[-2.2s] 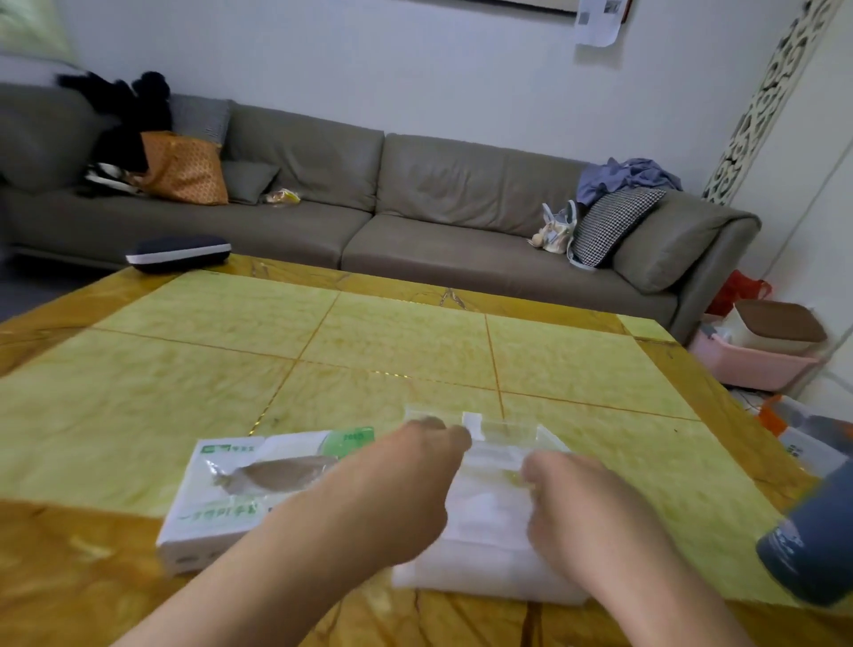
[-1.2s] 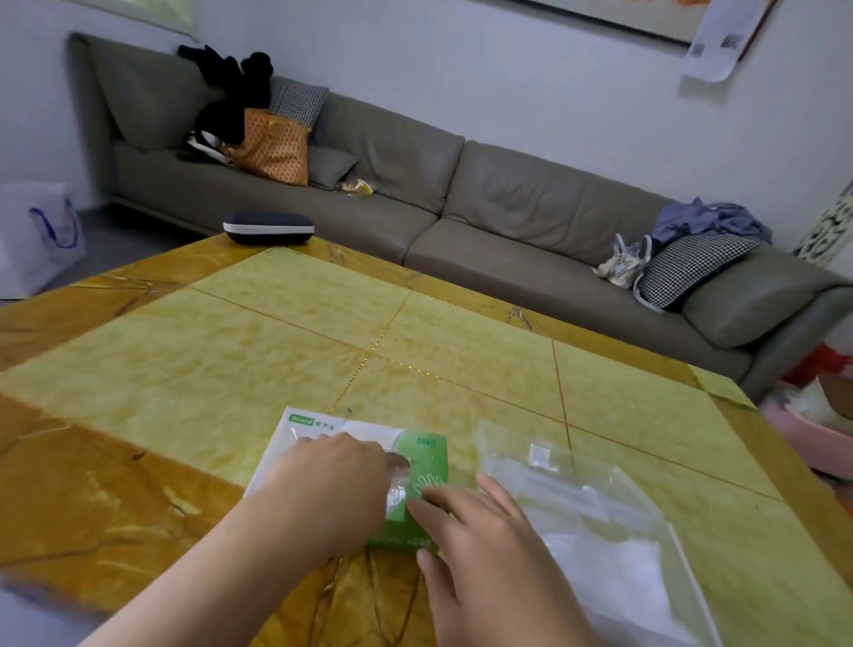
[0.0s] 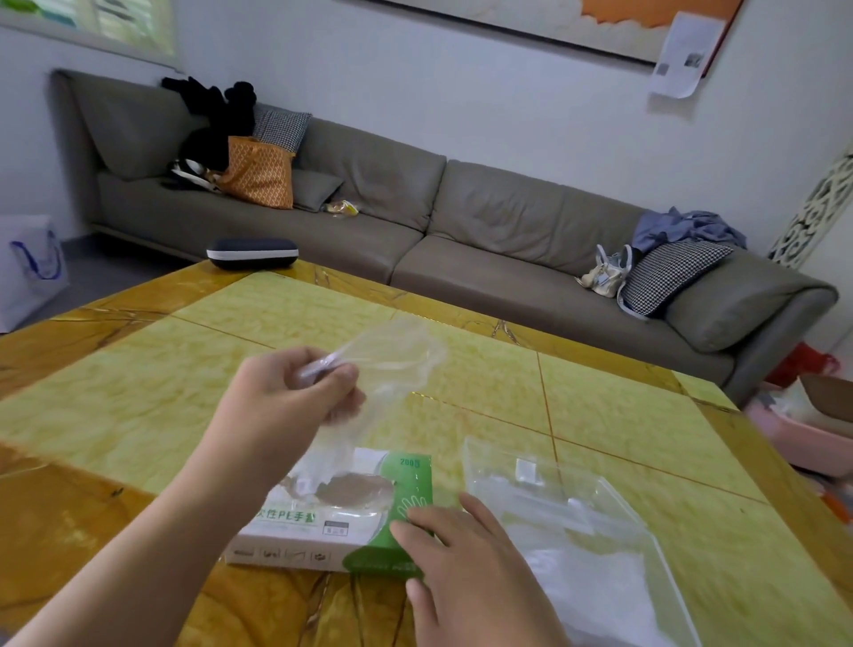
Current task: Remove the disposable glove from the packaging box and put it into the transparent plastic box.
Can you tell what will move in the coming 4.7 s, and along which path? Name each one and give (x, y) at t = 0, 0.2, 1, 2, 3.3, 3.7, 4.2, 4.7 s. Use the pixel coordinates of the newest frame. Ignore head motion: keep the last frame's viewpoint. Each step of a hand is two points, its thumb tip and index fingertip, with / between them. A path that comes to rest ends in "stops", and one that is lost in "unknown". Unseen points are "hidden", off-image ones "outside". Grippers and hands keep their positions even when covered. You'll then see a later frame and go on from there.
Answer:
clear disposable glove: (367, 387) (382, 401) (508, 501) (480, 542) (590, 577) (598, 583) (576, 577) (558, 577)
left hand: (351, 371)/(354, 381) (379, 382)/(379, 392) (456, 445)/(465, 458) (482, 454)/(472, 488) (578, 600)/(574, 549) (551, 601)/(564, 564) (561, 557)/(593, 541) (537, 591)/(533, 516)
right hand: outside/(385, 582) (407, 610)/(392, 578) (553, 461)/(552, 482) (541, 466)/(538, 485) (631, 523)/(658, 548) (670, 554)/(658, 496) (579, 606)/(570, 562) (574, 611)/(572, 549)

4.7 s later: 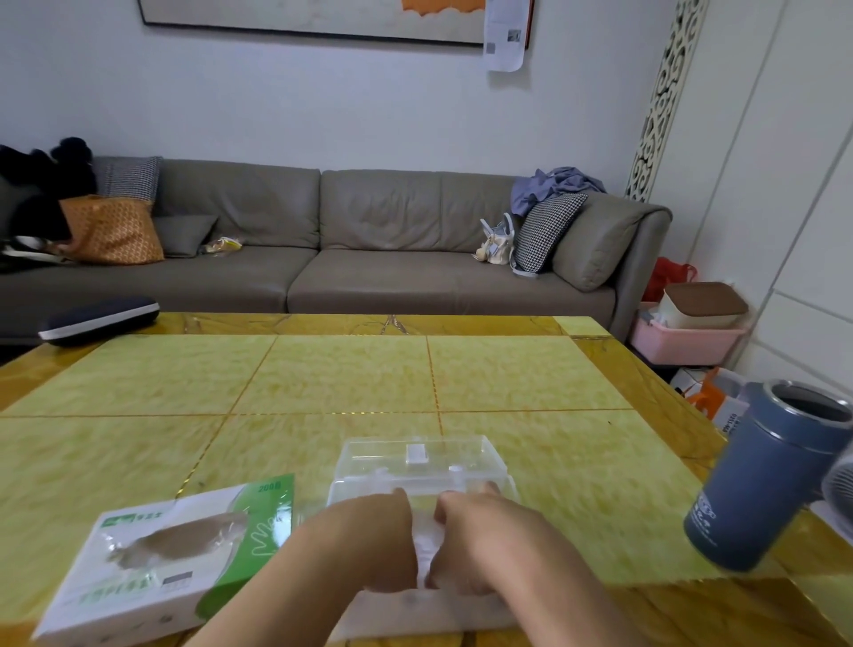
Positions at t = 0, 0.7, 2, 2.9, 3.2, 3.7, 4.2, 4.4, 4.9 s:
clear disposable glove: hidden hidden hidden (201, 472) (200, 474) (280, 514) (266, 507) (264, 498) (273, 504)
left hand: (400, 566)/(400, 496) (391, 548)/(413, 515) (198, 557)/(212, 567) (156, 438)/(176, 452) (177, 449)/(201, 461) (232, 446)/(295, 490) (226, 465)/(245, 481) (220, 461)/(241, 478) (248, 531)/(257, 477)
right hand: (436, 571)/(441, 513) (456, 544)/(445, 540) (257, 629)/(228, 612) (258, 575)/(247, 541) (332, 515)/(282, 535) (307, 469)/(314, 489) (343, 458)/(352, 485) (351, 460)/(355, 491) (358, 457)/(361, 476)

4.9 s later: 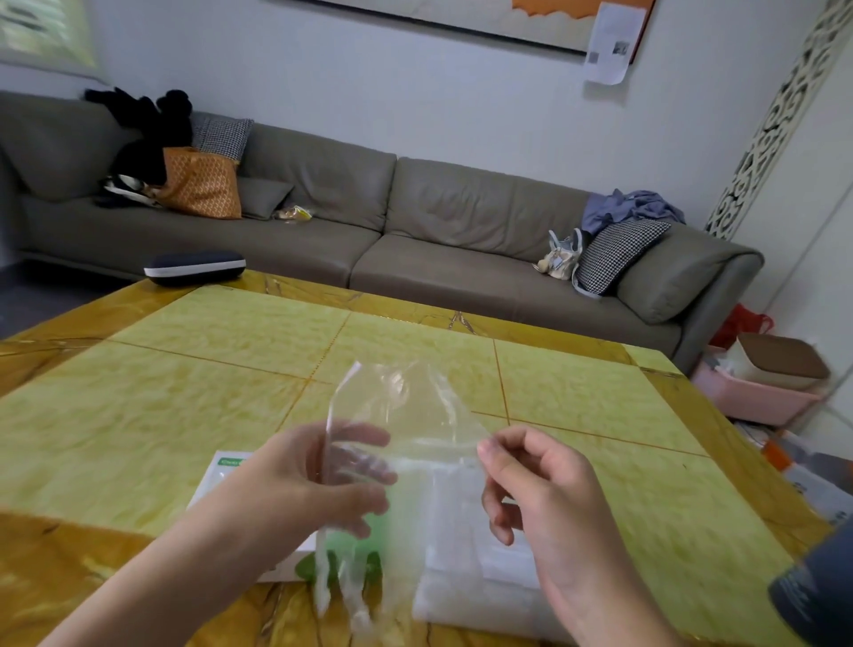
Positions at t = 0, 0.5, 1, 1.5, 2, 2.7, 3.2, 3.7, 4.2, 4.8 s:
clear disposable glove: (400, 480) (396, 475) (382, 470) (373, 373) (543, 535) (551, 555) (514, 550) (504, 558) hidden hidden
left hand: (381, 502)/(386, 451) (369, 457)/(383, 442) (332, 414)/(366, 426) (343, 368)/(376, 363) (537, 507)/(542, 484) (504, 572)/(528, 521) (478, 576)/(524, 527) (472, 568)/(497, 518) (410, 483)/(467, 461) (299, 501)/(281, 536)
right hand: (481, 452)/(484, 472) (480, 451)/(485, 469) (484, 446)/(494, 473) (504, 422)/(482, 451) (576, 483)/(568, 499) (637, 545)/(624, 535) (558, 588)/(578, 578) (542, 588)/(525, 520) (568, 532)/(540, 515) (366, 599)/(334, 572)

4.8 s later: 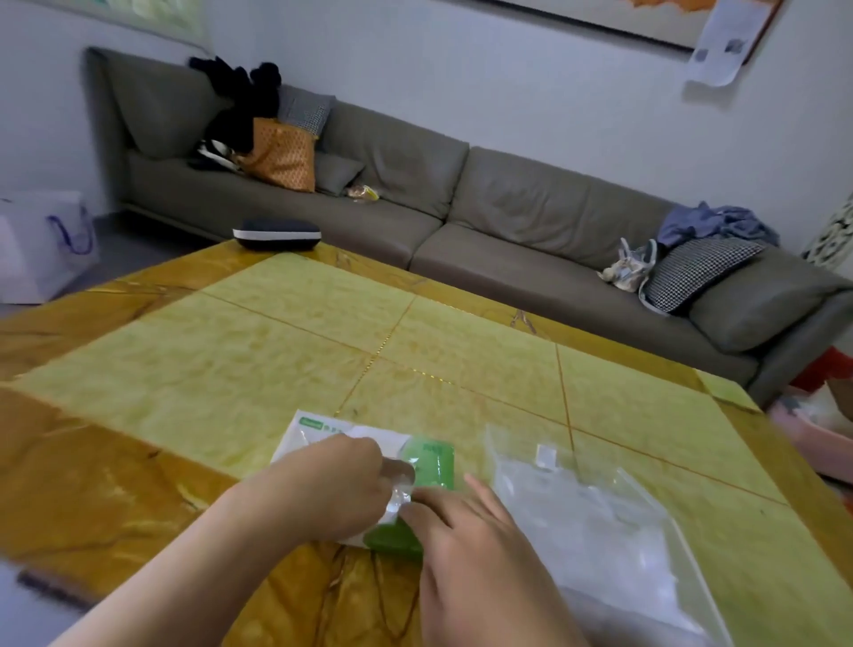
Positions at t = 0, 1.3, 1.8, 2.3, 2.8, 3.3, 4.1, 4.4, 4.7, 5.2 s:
clear disposable glove: hidden (430, 417) (459, 540) (512, 514) (579, 511) (621, 565) (605, 569) (594, 567) (586, 560) (580, 564)
left hand: (377, 471)/(360, 502) (394, 350)/(414, 393) (480, 434)/(494, 483) (478, 435)/(480, 455) (496, 433)/(498, 428) (622, 552)/(609, 510) (576, 588)/(592, 532) (581, 594)/(585, 547) (580, 564)/(619, 509) (539, 564)/(532, 511)
right hand: (440, 579)/(403, 546) (434, 526)/(405, 485) (540, 446)/(544, 459) (582, 453)/(589, 485) (664, 457)/(675, 501) (658, 504)/(694, 546) (673, 534)/(682, 545) (648, 536)/(630, 524) (632, 569)/(593, 518) (631, 598)/(585, 541)

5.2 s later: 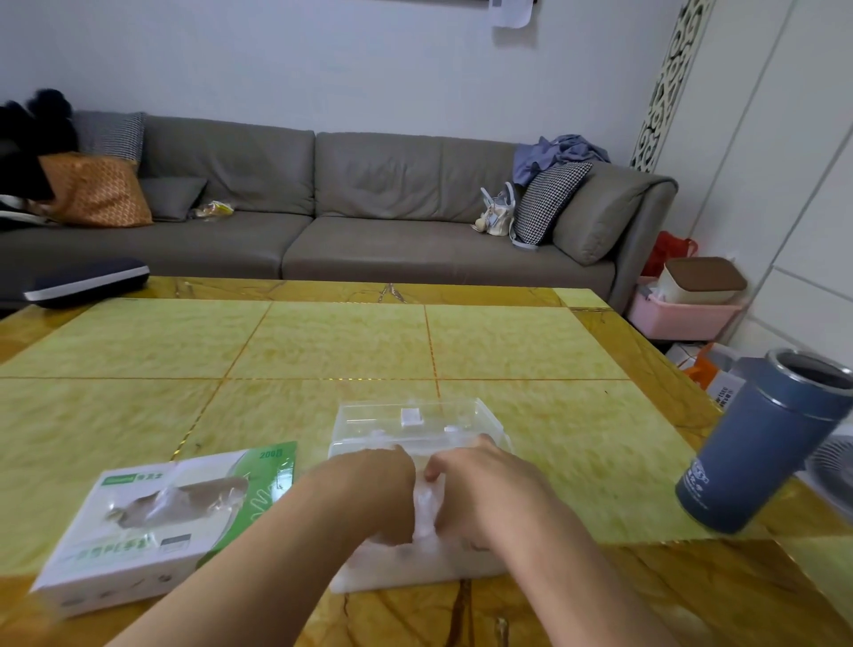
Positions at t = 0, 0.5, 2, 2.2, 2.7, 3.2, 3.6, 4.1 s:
clear disposable glove: (168, 503) (168, 503) (172, 490) (178, 494) (141, 457) (199, 490) (286, 436) (361, 437)
left hand: (385, 523)/(384, 475) (367, 513)/(402, 435) (164, 459)/(159, 439) (160, 453)/(161, 459) (73, 361)/(112, 413) (151, 377)/(164, 440) (184, 394)/(200, 424) (309, 447)/(315, 459)
right hand: (466, 519)/(432, 483) (438, 529)/(442, 487) (249, 631)/(220, 573) (235, 568)/(195, 508) (228, 564)/(197, 512) (248, 438)/(237, 463) (359, 389)/(337, 439) (422, 392)/(411, 423)

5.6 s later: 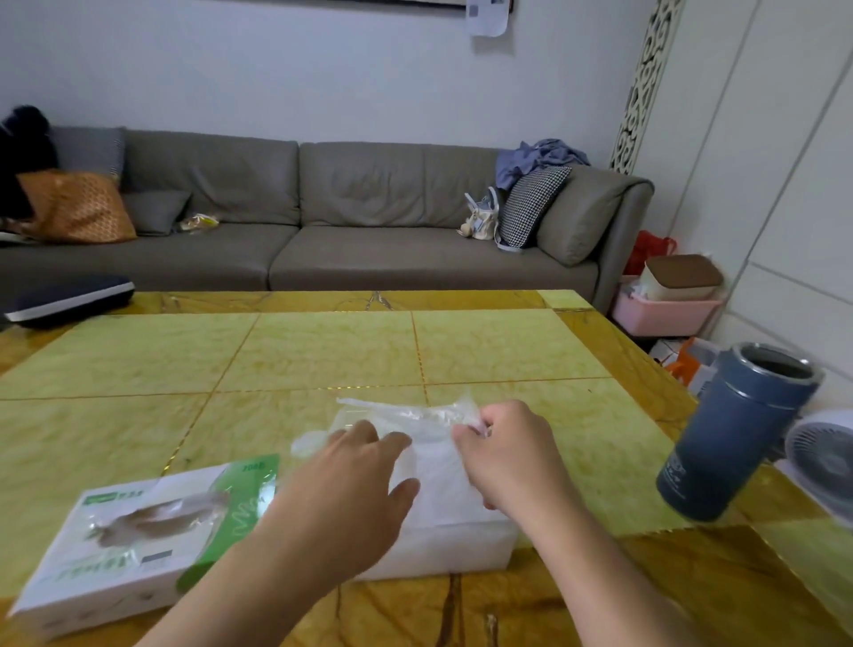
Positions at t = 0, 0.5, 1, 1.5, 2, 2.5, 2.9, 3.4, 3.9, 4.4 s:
clear disposable glove: (426, 460) (442, 492) (416, 495) (422, 495) (420, 498) (421, 507) (426, 513) (438, 516) (431, 512) hidden
left hand: (424, 469)/(423, 422) (422, 531)/(424, 471) (425, 520)/(433, 470) (411, 499)/(407, 466) (400, 530)/(382, 488) (405, 537)/(379, 512) (352, 525)/(374, 505) (376, 520)/(384, 501) (364, 528)/(373, 519) (265, 445)/(257, 459)
right hand: (468, 427)/(487, 447) (500, 450)/(505, 453) (440, 477)/(431, 479) (409, 520)/(409, 487) (424, 521)/(438, 480) (437, 532)/(450, 523) (465, 531)/(468, 524) (468, 541)/(480, 525) (462, 514)/(457, 519) (426, 457)/(387, 434)

